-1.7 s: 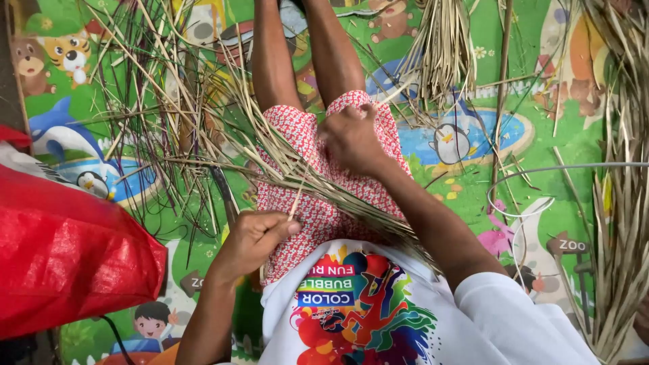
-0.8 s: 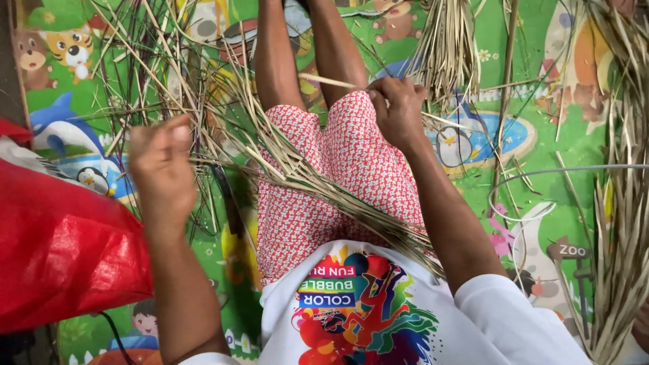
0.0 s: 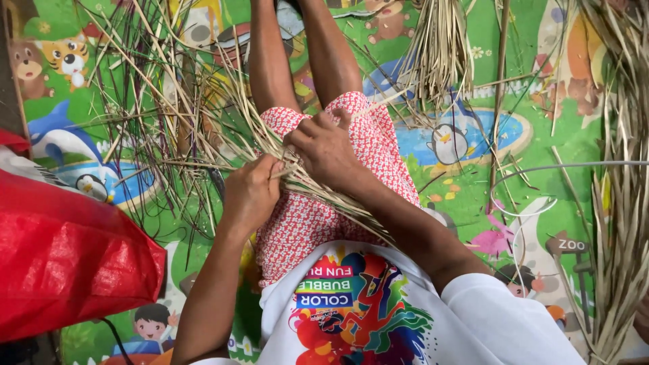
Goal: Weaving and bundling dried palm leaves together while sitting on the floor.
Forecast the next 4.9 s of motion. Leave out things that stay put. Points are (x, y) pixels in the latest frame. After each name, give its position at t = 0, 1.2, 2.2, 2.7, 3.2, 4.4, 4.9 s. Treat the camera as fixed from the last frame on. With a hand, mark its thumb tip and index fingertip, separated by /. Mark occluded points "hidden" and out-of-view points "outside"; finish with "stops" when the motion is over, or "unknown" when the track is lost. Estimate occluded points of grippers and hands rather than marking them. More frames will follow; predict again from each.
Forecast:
bundle of dried palm leaves: (309, 182) (296, 185) (307, 186) (306, 187) (306, 183) stops
single pale palm leaf strip: (330, 130) (321, 151) (328, 134) (310, 148) (290, 162) (315, 162) (326, 153)
left hand: (278, 164)/(275, 171) (287, 196)/(290, 201) (279, 179)/(295, 196) (291, 178)/(292, 180) (280, 176)/(281, 161) (289, 179)/(287, 171) (288, 175)/(285, 172)
right hand: (285, 144)/(292, 143) (283, 185)/(292, 183) (323, 133)/(319, 136) (304, 153)/(311, 161) (312, 154)/(310, 155) (313, 165)/(308, 165) (311, 154)/(304, 155)

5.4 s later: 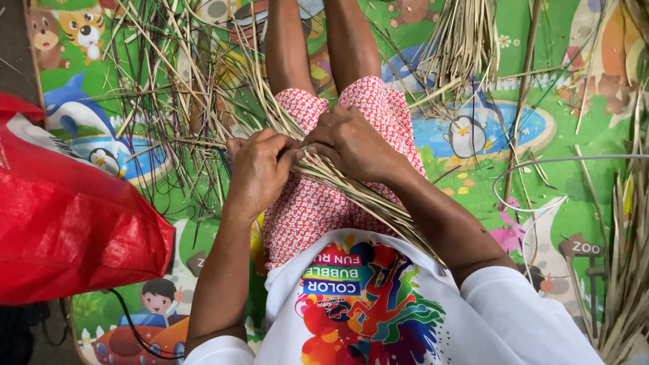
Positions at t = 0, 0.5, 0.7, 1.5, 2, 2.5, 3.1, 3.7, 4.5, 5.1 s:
bundle of dried palm leaves: (320, 168) (319, 165) (319, 167) (309, 163) (311, 163) (312, 163) (311, 161) (309, 161) (310, 161) (314, 163)
single pale palm leaf strip: (350, 129) (349, 128) (346, 131) (342, 121) (344, 114) (345, 116) (348, 119) (347, 122) (350, 119) (345, 125)
left hand: (300, 155)/(297, 154) (299, 158)/(289, 164) (300, 159)/(296, 162) (272, 159)/(278, 160) (290, 171)/(287, 162) (288, 170)/(285, 165) (291, 170)/(286, 156) (289, 167)/(290, 169) (292, 170)/(293, 167) (288, 166)/(287, 167)
right hand: (308, 150)/(308, 148) (307, 144)/(308, 144) (307, 142)/(308, 148) (299, 147)/(306, 143) (307, 148)/(314, 143) (306, 144)/(314, 141) (308, 143)/(314, 142) (309, 142)/(316, 141) (317, 144)/(320, 142) (370, 100)/(370, 93)

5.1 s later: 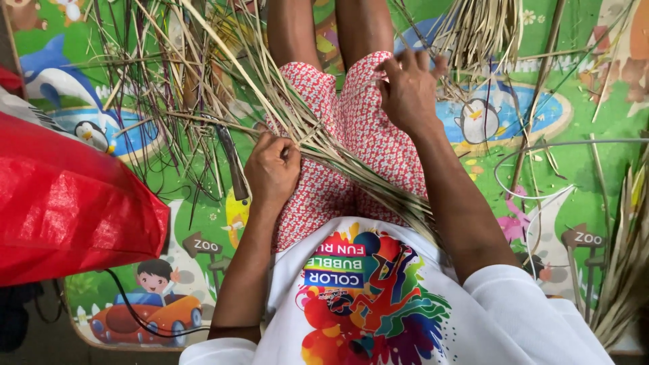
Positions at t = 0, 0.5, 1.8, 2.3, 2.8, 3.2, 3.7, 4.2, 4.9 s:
bundle of dried palm leaves: (318, 145) (313, 142) (311, 143) (312, 140) (312, 140) (306, 137) stops
single pale palm leaf strip: (353, 104) (343, 107) (349, 97) (356, 99) (350, 90) (349, 94) (340, 107) (337, 108) (343, 103)
right hand: (380, 78)/(380, 70) (324, 127)/(324, 120) (312, 127)/(317, 119) (321, 119)/(324, 116) (315, 120)/(315, 104) (293, 148)/(300, 142) (304, 165)/(305, 163) (324, 123)/(325, 125) (306, 138)/(314, 147)

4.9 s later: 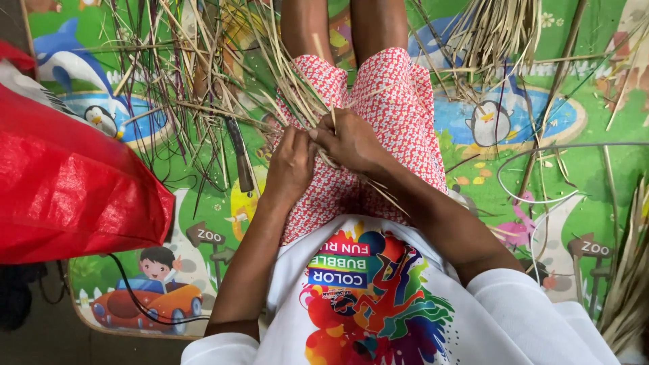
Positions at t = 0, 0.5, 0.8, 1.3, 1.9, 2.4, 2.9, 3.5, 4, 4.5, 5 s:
left hand: (312, 141)/(311, 143) (313, 140)/(308, 147) (313, 140)/(309, 145) (303, 146)/(305, 145) (308, 132)/(306, 138) (322, 139)/(310, 145) (315, 144)/(307, 149) (309, 137)/(302, 142) (311, 129)/(311, 128) (310, 128)/(303, 135) (319, 136)/(311, 139)
right hand: (316, 136)/(323, 145) (314, 124)/(321, 120) (293, 122)/(293, 117) (325, 153)/(322, 137) (324, 147)/(334, 145) (312, 128)/(320, 137) (311, 123)/(318, 118) (327, 142)/(317, 132) (321, 120)/(322, 115) (319, 142)/(326, 140) (310, 118)/(312, 113)

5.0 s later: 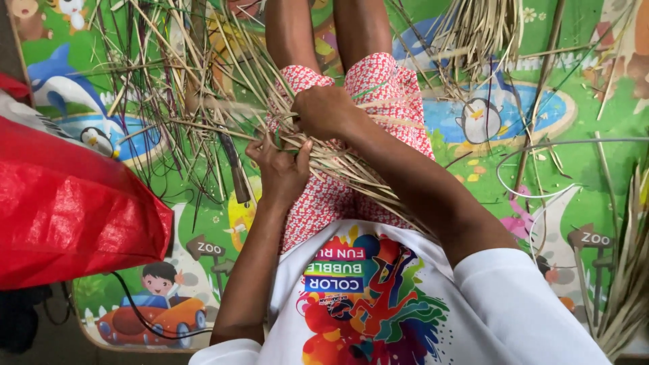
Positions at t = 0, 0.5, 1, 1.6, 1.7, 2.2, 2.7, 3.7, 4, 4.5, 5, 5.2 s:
left hand: (311, 142)/(304, 145) (304, 138)/(299, 142) (304, 138)/(299, 136) (302, 136)/(299, 135) (309, 139)/(309, 136) (305, 139)/(300, 131) (304, 144)/(303, 146) (305, 136)/(299, 137) (304, 133)/(296, 135) (301, 125)/(292, 130) (310, 127)/(302, 133) (307, 125)/(304, 133)
right hand: (303, 124)/(304, 119) (307, 140)/(302, 128) (321, 154)/(325, 142) (317, 150)/(328, 141) (318, 145)/(325, 133) (317, 116)/(308, 108) (295, 124)/(296, 109) (325, 145)/(318, 139) (349, 103)/(355, 76) (352, 246)/(334, 219) (314, 157)/(324, 155) (320, 160)/(324, 143)

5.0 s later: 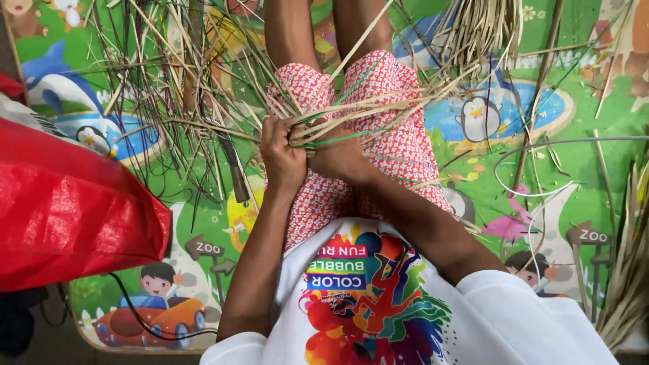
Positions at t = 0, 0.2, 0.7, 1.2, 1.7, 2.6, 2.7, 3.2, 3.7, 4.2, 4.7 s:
bundle of dried palm leaves: (308, 142) (309, 141) (306, 142) (304, 135) (309, 131) (307, 134) (308, 132) (308, 133) (305, 128) stops
left hand: (305, 123)/(297, 129) (302, 122)/(299, 130) (234, 97)/(207, 100) (309, 135)/(286, 105) (309, 132)/(302, 108) (288, 144)/(283, 144) (293, 147)/(285, 147) (299, 139)/(297, 144) (297, 146)/(295, 150) (298, 139)/(288, 127) (287, 131)/(284, 129)
right hand: (310, 153)/(320, 151) (316, 156)/(319, 139) (305, 164)/(316, 146) (306, 157)/(312, 139) (310, 155)/(314, 147) (310, 164)/(311, 146) (307, 158)/(309, 141) (305, 169)/(314, 142) (307, 147)/(315, 136) (302, 154)/(308, 147) (303, 152)/(311, 146)

